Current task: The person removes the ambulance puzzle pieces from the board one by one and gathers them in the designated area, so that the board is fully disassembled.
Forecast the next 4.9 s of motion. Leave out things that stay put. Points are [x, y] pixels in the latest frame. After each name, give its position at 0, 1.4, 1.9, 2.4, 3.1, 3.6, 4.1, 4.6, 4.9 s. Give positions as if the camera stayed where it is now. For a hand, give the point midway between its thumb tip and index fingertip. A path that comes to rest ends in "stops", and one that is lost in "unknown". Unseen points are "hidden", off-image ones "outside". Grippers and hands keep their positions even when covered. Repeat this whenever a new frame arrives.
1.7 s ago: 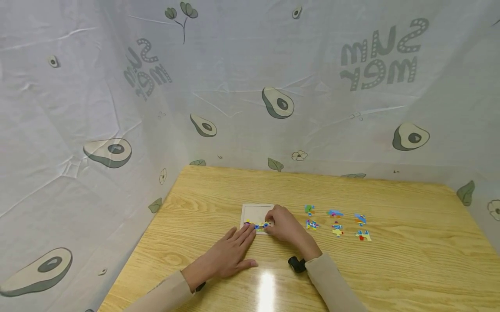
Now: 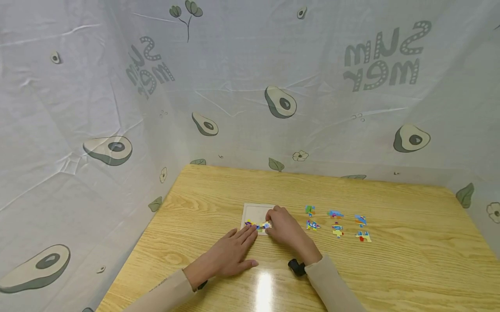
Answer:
yellow puzzle piece with blue wheel: [266, 226] [265, 226] [271, 223] [291, 223] [324, 230] [349, 246] [363, 250] [370, 253] [371, 254]
right hand: [271, 226] [272, 225] [279, 223] [298, 223] [332, 231] [356, 245] [370, 248] [378, 250] [379, 250]

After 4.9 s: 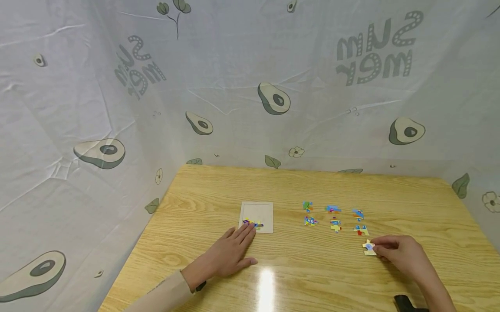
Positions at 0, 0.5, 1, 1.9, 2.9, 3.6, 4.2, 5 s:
right hand: [377, 244] [374, 245] [372, 247] [359, 229] [292, 219] [267, 226] stops

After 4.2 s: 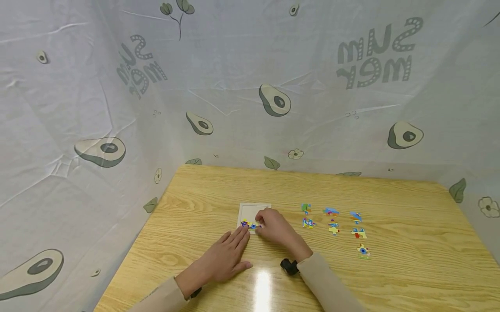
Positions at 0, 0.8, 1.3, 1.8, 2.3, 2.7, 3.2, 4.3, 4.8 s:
wide yellow puzzle piece with blue wheel and tabs: [253, 227] [254, 227] [253, 226] [251, 226] [258, 222] [279, 221] [311, 225] [336, 246] [335, 245]
right hand: [262, 226] [262, 228] [263, 227] [264, 226] [266, 219] [288, 218] [321, 224] [346, 244] [345, 243]

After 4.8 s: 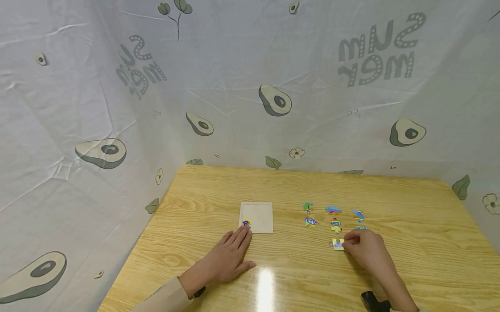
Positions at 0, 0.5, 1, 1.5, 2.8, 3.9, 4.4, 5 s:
right hand: [348, 242] [347, 242] [346, 245] [338, 234] [261, 224] [252, 225] stops

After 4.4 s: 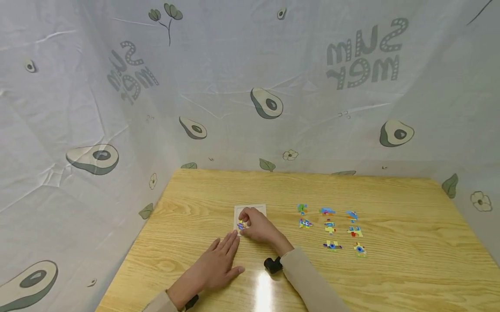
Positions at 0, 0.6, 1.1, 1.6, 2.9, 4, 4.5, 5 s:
yellow puzzle piece with blue and red patch: [241, 226] [239, 227] [246, 221] [268, 225] [306, 237] stops
right hand: [245, 226] [246, 226] [252, 221] [274, 225] [312, 236] [309, 239] stops

